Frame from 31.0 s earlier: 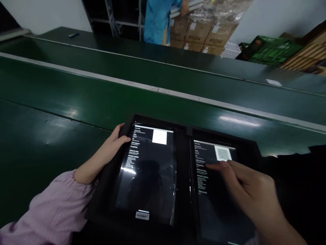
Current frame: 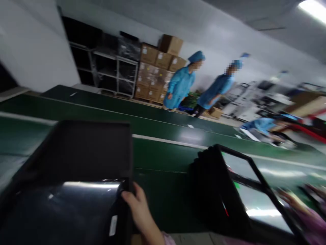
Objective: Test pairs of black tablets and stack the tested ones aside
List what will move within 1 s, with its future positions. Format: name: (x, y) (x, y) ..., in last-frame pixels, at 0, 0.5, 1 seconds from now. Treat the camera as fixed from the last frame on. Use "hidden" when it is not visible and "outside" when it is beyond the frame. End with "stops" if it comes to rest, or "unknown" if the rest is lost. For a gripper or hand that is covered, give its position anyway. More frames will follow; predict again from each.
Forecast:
black foam tray: (71, 178) (137, 196) (169, 204)
black tablet with white label: (64, 212) (128, 207) (154, 205)

